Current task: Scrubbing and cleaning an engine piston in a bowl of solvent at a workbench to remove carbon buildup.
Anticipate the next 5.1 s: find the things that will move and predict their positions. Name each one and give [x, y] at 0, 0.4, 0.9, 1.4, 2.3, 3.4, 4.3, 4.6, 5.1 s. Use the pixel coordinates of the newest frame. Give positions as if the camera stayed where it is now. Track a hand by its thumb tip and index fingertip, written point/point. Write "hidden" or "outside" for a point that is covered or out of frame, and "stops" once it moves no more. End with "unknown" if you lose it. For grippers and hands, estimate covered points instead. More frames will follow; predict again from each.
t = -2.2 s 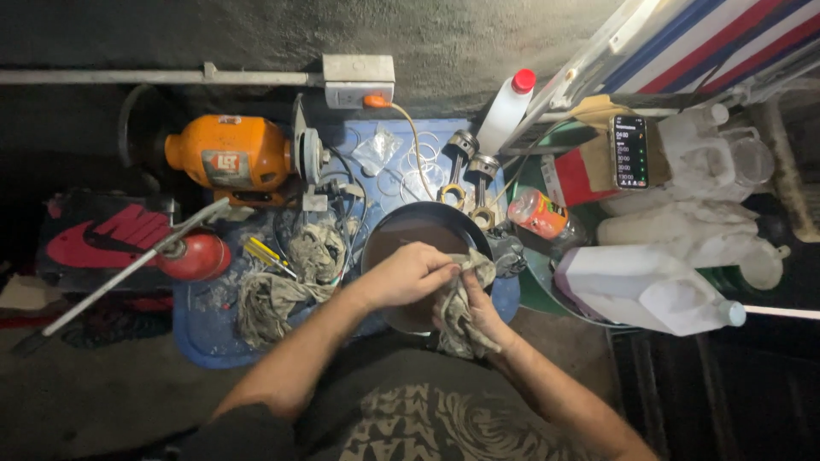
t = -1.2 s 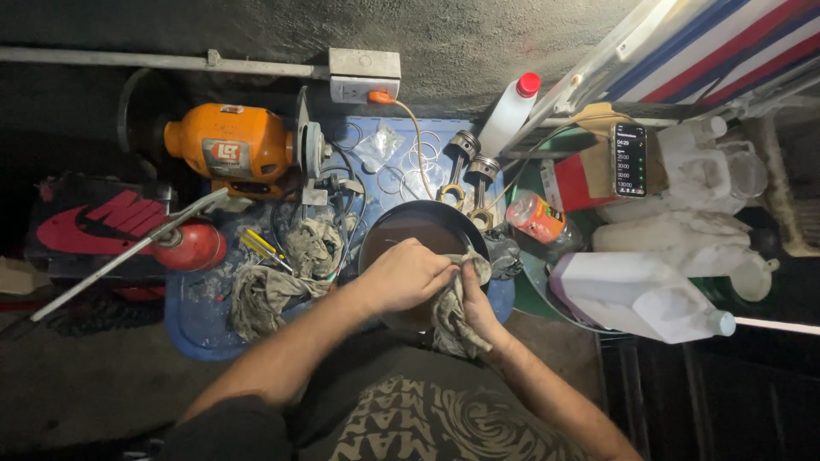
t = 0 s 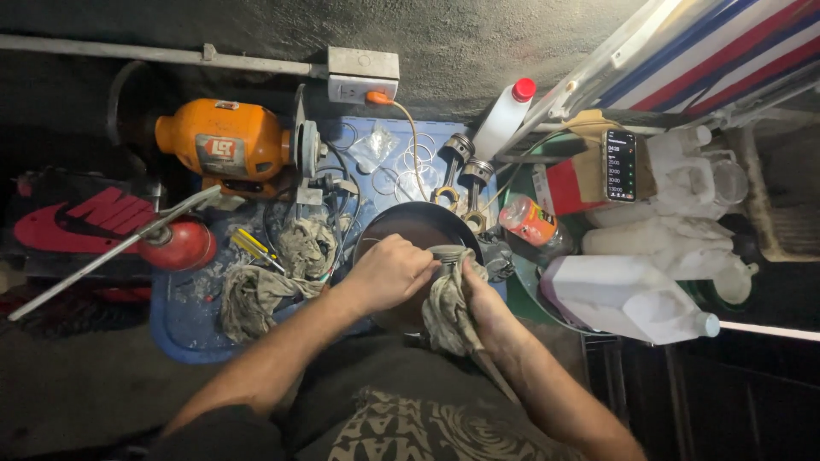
engine piston with connecting rod: [447, 255] [445, 257] [445, 265] [443, 269] [441, 272] [428, 279] [425, 268] [419, 278] [431, 259]
dirty gray rag: [448, 309] [462, 308] [464, 308] [460, 316] [458, 313] [449, 307] [440, 283] [433, 293] [436, 302]
thin metal piston ring: [374, 243] [383, 241] [388, 244] [376, 261] [376, 244] hidden hidden hidden hidden
left hand: [438, 263]/[418, 274] [458, 268]/[441, 272] [463, 283]/[438, 288] [458, 291]/[437, 300] [447, 271]/[423, 284] [445, 248]/[414, 271] [432, 231]/[411, 248] [423, 245]/[402, 263] [437, 257]/[410, 278]
right hand: [465, 256]/[426, 279] [473, 250]/[440, 270] [476, 274]/[436, 294] [473, 277]/[427, 288] [466, 245]/[430, 281] [445, 246]/[418, 289] [442, 226]/[412, 256] [434, 236]/[405, 275] [444, 254]/[400, 269]

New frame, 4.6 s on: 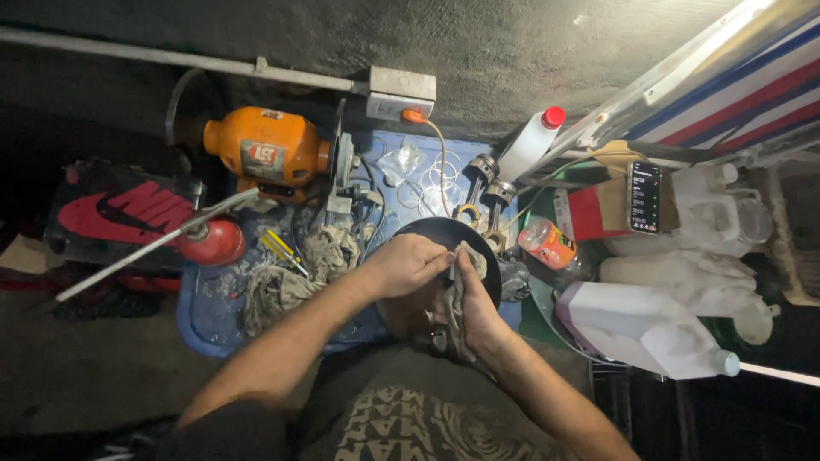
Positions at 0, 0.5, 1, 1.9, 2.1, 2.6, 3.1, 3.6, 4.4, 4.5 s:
engine piston with connecting rod: [445, 288] [456, 271] [464, 283] [455, 288] [456, 288] [456, 287] [466, 280] [486, 282] [484, 254] [486, 252]
dirty gray rag: [457, 305] [458, 314] [472, 319] [461, 319] [461, 319] [459, 318] [468, 314] [498, 311] [482, 299] [485, 299]
left hand: [453, 257]/[431, 272] [466, 269]/[437, 287] [466, 274]/[429, 287] [460, 272]/[427, 290] [461, 272]/[428, 288] [457, 271]/[426, 289] [421, 266]/[397, 279] [436, 277]/[411, 278] [469, 305]/[441, 281] [477, 305]/[446, 280]
right hand: [463, 249]/[431, 284] [470, 267]/[424, 278] [492, 264]/[453, 290] [470, 271]/[446, 300] [470, 272]/[448, 301] [462, 267]/[450, 300] [489, 268]/[467, 295] [520, 273]/[482, 294] [523, 250]/[460, 238] [530, 248]/[465, 234]

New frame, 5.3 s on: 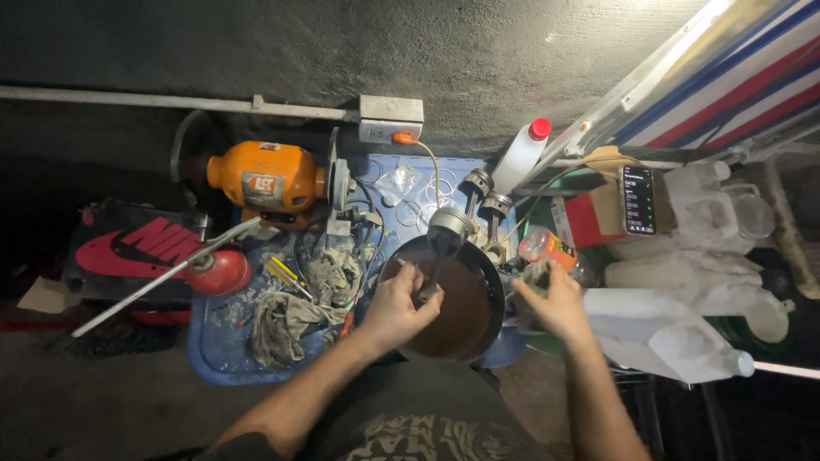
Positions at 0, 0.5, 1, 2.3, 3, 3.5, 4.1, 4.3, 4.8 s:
engine piston with connecting rod: [445, 243] [455, 251] [446, 274] [484, 269] [459, 283] [453, 278] [465, 289] [474, 287] [466, 283]
thin metal piston ring: [404, 264] [410, 266] [408, 265] [457, 251] [425, 265] [415, 270] [406, 276] [419, 279] [418, 272]
left hand: [442, 302]/[421, 299] [452, 309]/[427, 298] [412, 303]/[409, 293] [485, 307]/[473, 252] [471, 314]/[448, 262] [469, 305]/[433, 263] [432, 281]/[421, 290] [447, 291]/[438, 298] [459, 282]/[443, 309]
right hand: [510, 287]/[547, 266] [477, 232]/[442, 252] [439, 266]/[437, 258] [481, 289]/[473, 256] [466, 301]/[441, 271] [475, 285]/[433, 265] [481, 258]/[445, 280] [481, 250]/[470, 273] [476, 254]/[458, 272]

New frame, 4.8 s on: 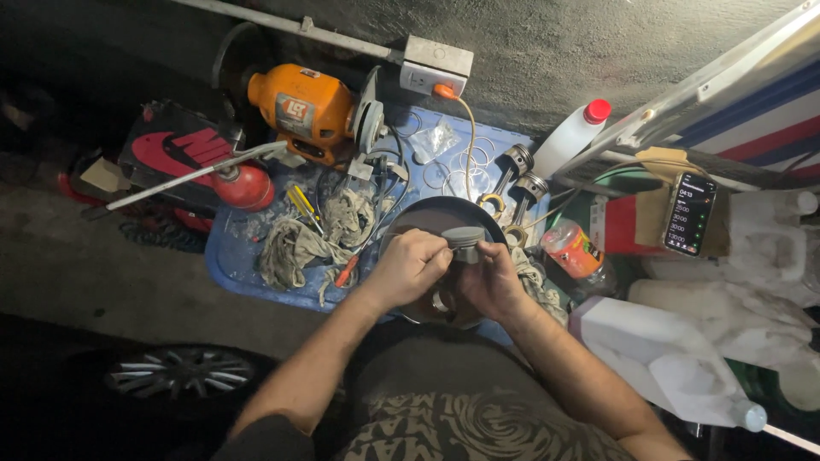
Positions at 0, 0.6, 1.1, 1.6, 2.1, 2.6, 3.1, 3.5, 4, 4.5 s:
engine piston with connecting rod: [461, 251] [464, 246] [470, 242] [473, 243] [472, 249] [473, 258] [480, 252] [471, 253] [470, 259] [473, 259]
thin metal piston ring: [417, 228] [417, 219] [429, 222] [414, 231] [417, 223] [434, 219] [409, 229] [416, 226] [429, 220] [434, 217]
left hand: [452, 247]/[432, 270] [456, 249]/[444, 262] [464, 257]/[448, 273] [464, 257]/[444, 282] [460, 277]/[441, 282] [463, 287]/[440, 287] [459, 278]/[440, 284] [459, 283]/[444, 284] stops
right hand: [479, 224]/[456, 237] [485, 241]/[451, 226] [479, 251]/[453, 238] [472, 251]/[449, 235] [471, 278]/[460, 226] [471, 279]/[453, 235] [460, 270]/[465, 231] [467, 271]/[460, 229] [476, 280]/[455, 233] [470, 281]/[454, 235]

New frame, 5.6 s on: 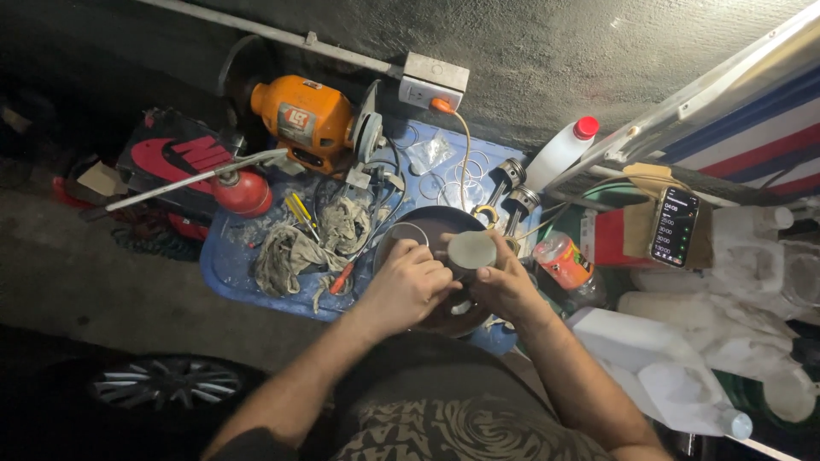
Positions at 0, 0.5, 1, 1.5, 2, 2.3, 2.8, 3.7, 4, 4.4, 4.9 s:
engine piston with connecting rod: [470, 255] [464, 258] [474, 257] [488, 255] [493, 256] [489, 255] [479, 261] [472, 263] [472, 263] [475, 262] [468, 264]
left hand: [457, 286]/[440, 289] [460, 286]/[446, 289] [455, 288]/[443, 290] [446, 272]/[433, 276] [449, 273]/[430, 275] [467, 292]/[447, 295] [470, 283]/[445, 301] [475, 284]/[449, 299] [471, 279]/[445, 303] [468, 279]/[445, 302] [471, 289]/[445, 301]
right hand: [472, 268]/[468, 231] [474, 270]/[459, 234] [466, 272]/[465, 241] [471, 265]/[479, 241] [484, 261]/[479, 249] [489, 265]/[471, 251] [487, 272]/[472, 256] [479, 277]/[454, 255] [474, 278]/[458, 258] [472, 276]/[466, 246] [473, 283]/[457, 247]

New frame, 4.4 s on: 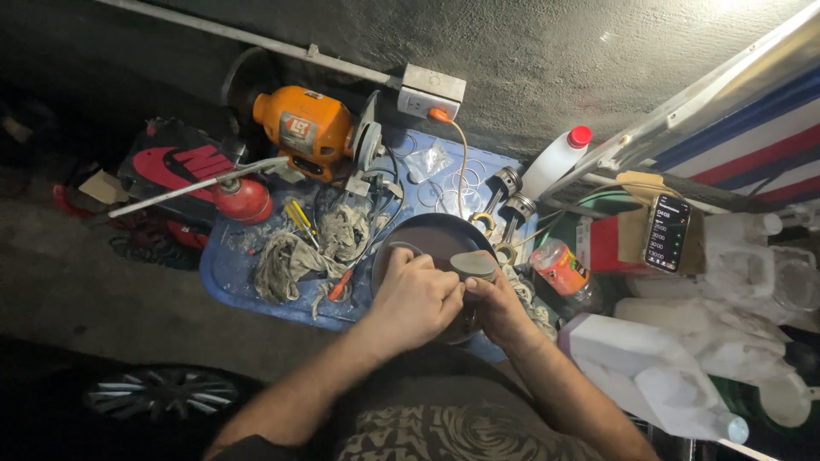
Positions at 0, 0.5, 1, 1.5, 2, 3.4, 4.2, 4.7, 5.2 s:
engine piston with connecting rod: [473, 268] [466, 269] [466, 271] [468, 272] [475, 268] [468, 266] [498, 271] [503, 280] [498, 275]
thin metal piston ring: [404, 246] [421, 245] [422, 247] [415, 246] [411, 246] [418, 248] [384, 239] [404, 235] [424, 248]
left hand: [466, 283]/[444, 306] [469, 293]/[444, 306] [466, 299]/[447, 310] [468, 295]/[445, 311] [461, 296]/[445, 306] [474, 305]/[452, 306] [432, 299]/[415, 294] [458, 299]/[440, 296] [485, 321]/[464, 314]
right hand: [470, 281]/[464, 253] [472, 287]/[455, 252] [474, 292]/[447, 253] [467, 290]/[451, 257] [465, 286]/[458, 253] [480, 268]/[459, 256] [519, 267]/[492, 262] [525, 277]/[500, 274] [516, 264]/[487, 260]

